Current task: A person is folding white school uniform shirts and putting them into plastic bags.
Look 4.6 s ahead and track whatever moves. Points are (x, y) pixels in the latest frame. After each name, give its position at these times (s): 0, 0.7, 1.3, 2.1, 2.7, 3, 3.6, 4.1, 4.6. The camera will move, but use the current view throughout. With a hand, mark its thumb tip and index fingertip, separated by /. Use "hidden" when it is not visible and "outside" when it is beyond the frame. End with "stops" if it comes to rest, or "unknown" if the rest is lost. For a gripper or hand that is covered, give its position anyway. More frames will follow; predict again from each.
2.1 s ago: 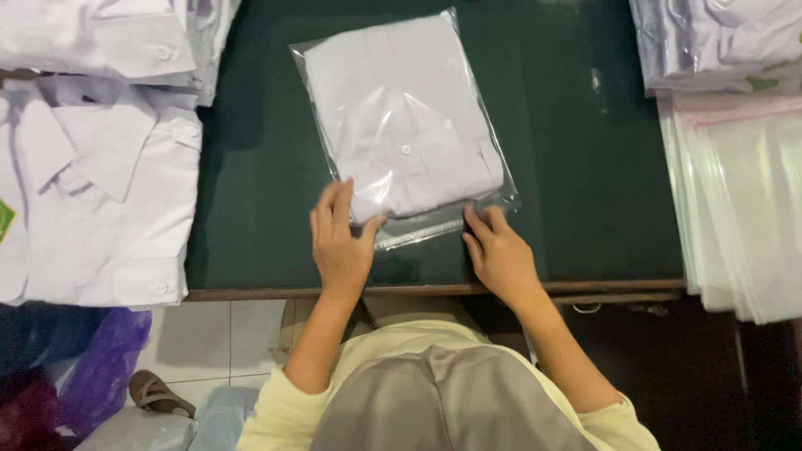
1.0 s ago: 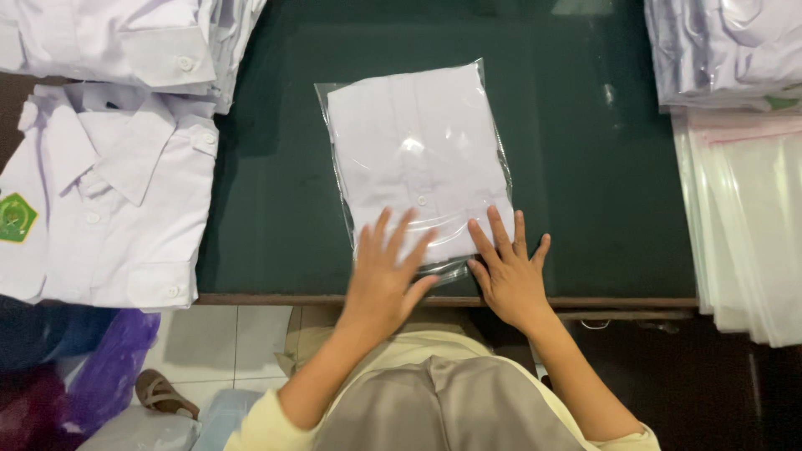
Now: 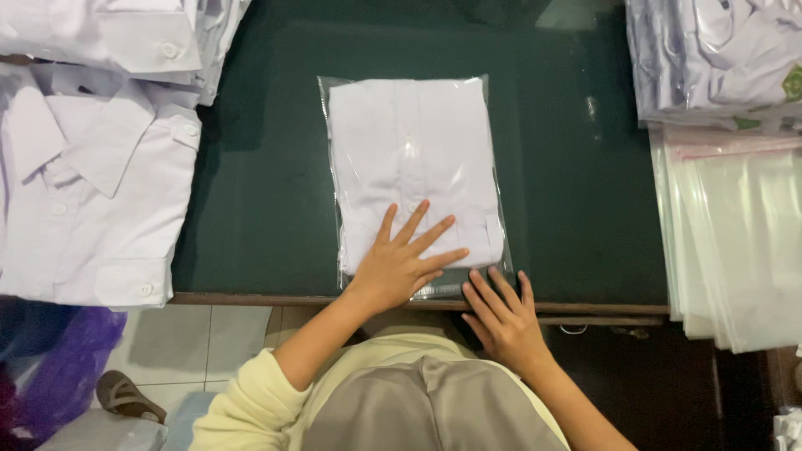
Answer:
white shirt in clear plastic bag: (415, 183) (419, 204) (422, 185) stops
left hand: (445, 281)/(468, 259) (425, 291)/(452, 296) (449, 314)/(444, 286) (441, 282)/(434, 282) (439, 281)/(434, 284) (443, 276)/(430, 282) (443, 272)/(432, 280) (416, 294)/(420, 272) (350, 290)/(350, 291)
right hand: (465, 321)/(464, 295) (474, 327)/(462, 318) (481, 295)/(472, 294) (498, 280)/(501, 279) (510, 268)/(511, 274) (510, 257)/(514, 251) (442, 317)/(443, 267) (462, 289)/(456, 251) (463, 290)/(455, 254)

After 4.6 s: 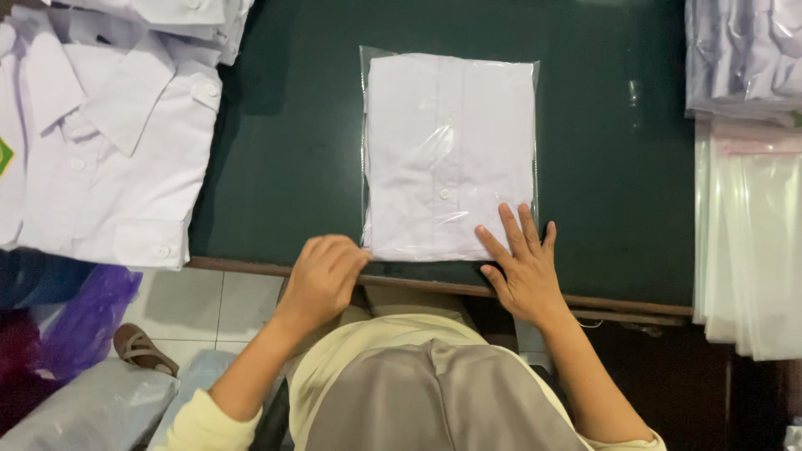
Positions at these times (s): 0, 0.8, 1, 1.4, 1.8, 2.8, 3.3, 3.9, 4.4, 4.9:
white shirt in clear plastic bag: (450, 158) (451, 158) (451, 157) (442, 196) (453, 248) outside (514, 36) stops
left hand: (369, 267)/(367, 268) (464, 263)/(483, 229) (431, 249)/(451, 217) (395, 277)/(416, 253) (372, 278)/(397, 266) (320, 209)/(326, 192) (318, 206)/(324, 192) (315, 207)/(319, 195) (237, 268)/(167, 211) (149, 276)/(129, 230)
right hand: (482, 275)/(477, 237) (480, 277)/(474, 239) (479, 283)/(474, 241) (468, 315)/(466, 283) (545, 322)/(496, 295) (693, 57)/(687, 61) (708, 105)/(663, 127) (632, 81)/(680, 63) (611, 170)/(609, 158) (614, 169)/(605, 159)

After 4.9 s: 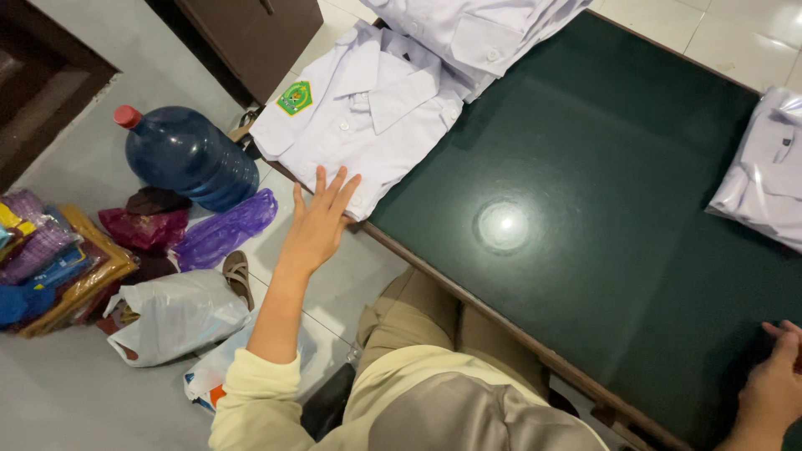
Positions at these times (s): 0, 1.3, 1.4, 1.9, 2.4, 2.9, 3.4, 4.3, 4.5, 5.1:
folded white shirt with green badge: (361, 119) (450, 226) (481, 246) (629, 276) (634, 275) (631, 273) (631, 273) (635, 273) (640, 273) (628, 277)
left hand: (344, 223)/(358, 185) (498, 312)/(528, 284) (534, 353)/(556, 320) (541, 229)/(535, 242) (547, 216)/(529, 217) (542, 214)/(536, 203) (543, 216)/(536, 205) (573, 244)/(591, 214) (614, 301)/(626, 249) (608, 327)/(634, 258)
right hand: (796, 342)/(786, 328) (561, 255)/(528, 249) (537, 268)/(538, 261) (721, 289)/(732, 268) (526, 306)/(588, 274) (531, 324)/(592, 312) (534, 311)/(571, 300) (530, 330)/(540, 312) (526, 340)/(536, 315) (657, 348)/(694, 339)

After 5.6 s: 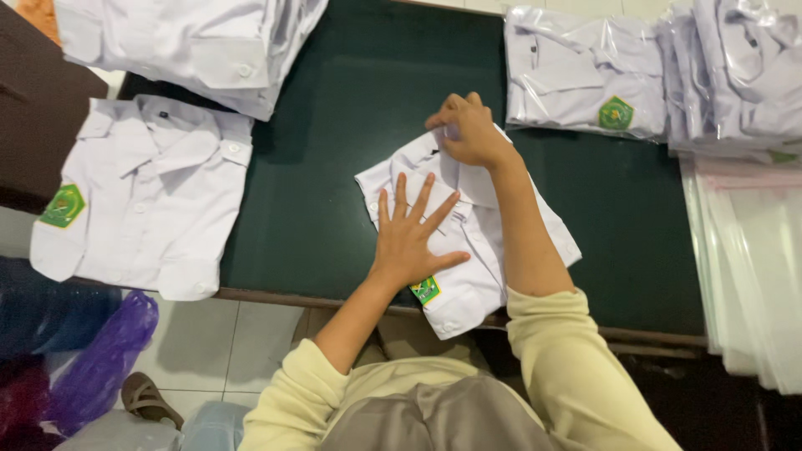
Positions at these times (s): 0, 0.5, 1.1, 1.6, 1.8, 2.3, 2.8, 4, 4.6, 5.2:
clear plastic bag: hidden hidden hidden hidden hidden hidden hidden outside outside (796, 277)
left hand: (471, 267)/(459, 201) (472, 261)/(461, 199) (469, 253)/(457, 206) (469, 252)/(461, 207) (470, 252)/(462, 208) (471, 251)/(465, 206) (470, 252)/(466, 205) (472, 252)/(468, 203) (367, 251)/(375, 245) (324, 236)/(339, 234)
right hand: (443, 151)/(430, 135) (429, 143)/(440, 134) (440, 170)/(434, 157) (442, 176)/(433, 161) (442, 178)/(431, 161) (456, 176)/(447, 165) (488, 157)/(487, 149) (458, 177)/(495, 144) (731, 187)/(734, 193) (776, 257)/(778, 266)

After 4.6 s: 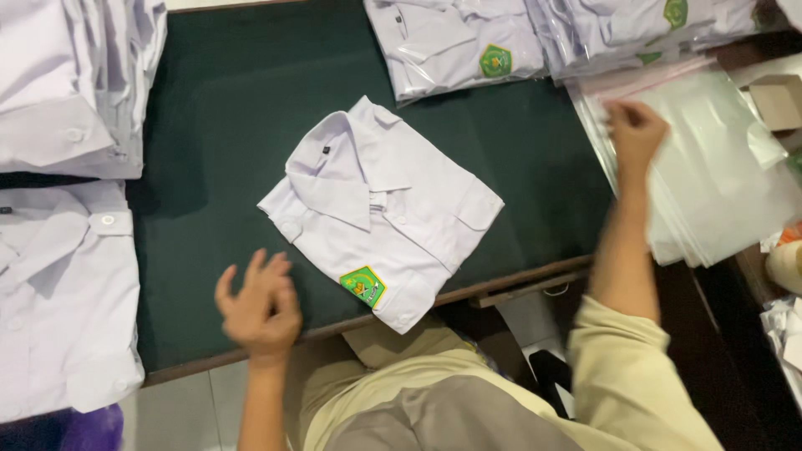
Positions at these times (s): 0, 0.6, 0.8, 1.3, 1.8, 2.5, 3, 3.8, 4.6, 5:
folded white shirt with green badge: (380, 213) (380, 213) (380, 213) (380, 213) (380, 213) (380, 213) (380, 213) (380, 213) (390, 209) (443, 205)
clear plastic bag: (695, 163) (685, 163) (685, 165) (682, 167) (681, 166) (490, 155) (287, 246) (280, 258) (111, 336) (207, 240)
left hand: (281, 282)/(290, 272) (233, 281)/(250, 273) (238, 280)/(254, 274) (244, 279)/(259, 273) (247, 277)/(261, 272) (223, 292)/(245, 277) (252, 298)/(252, 269) (268, 298)/(268, 303) (208, 418)/(145, 402) (360, 287)/(339, 290)
right hand: (607, 101)/(611, 106) (666, 150)/(670, 158) (677, 151)/(671, 162) (673, 154)/(668, 159) (677, 163)/(676, 160) (470, 232)/(466, 227) (369, 320)/(381, 311) (369, 321)/(373, 308) (442, 202)/(471, 176) (503, 199)/(518, 189)

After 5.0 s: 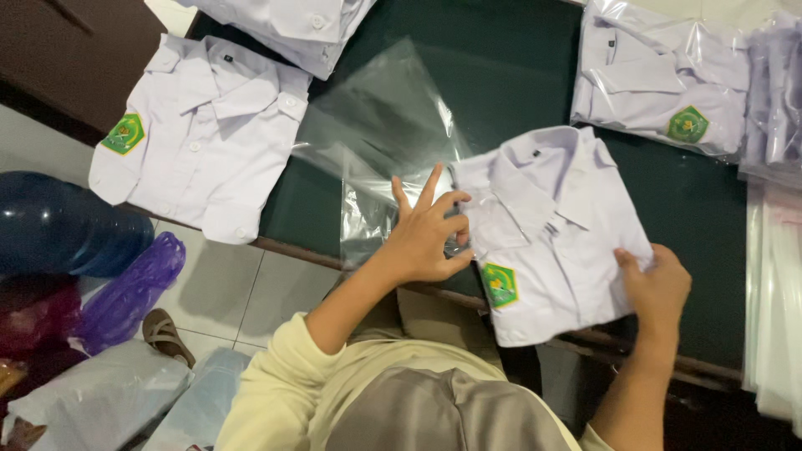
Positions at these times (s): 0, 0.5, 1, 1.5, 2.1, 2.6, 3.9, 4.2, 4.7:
folded white shirt with green badge: (551, 236) (586, 250) (589, 257) (585, 258) (606, 275) (607, 276) (631, 289) (612, 287) (598, 306)
clear plastic bag: (382, 157) (423, 175) (421, 148) (411, 159) (411, 159) (411, 159) (403, 189) (424, 172) (426, 164)
left hand: (475, 263)/(457, 255) (454, 218)/(452, 197) (438, 199)/(431, 164) (532, 274)/(513, 262) (586, 276)/(554, 273) (588, 280)/(567, 247) (417, 295)/(433, 272) (458, 282)/(472, 252) (464, 240)/(470, 224)
right hand: (623, 259)/(642, 258) (658, 277)/(676, 279) (664, 289)/(685, 290) (623, 234)/(680, 242) (629, 270)/(663, 282) (590, 300)/(652, 256) (607, 307)/(645, 283) (583, 299)/(649, 279) (606, 310)/(601, 313)

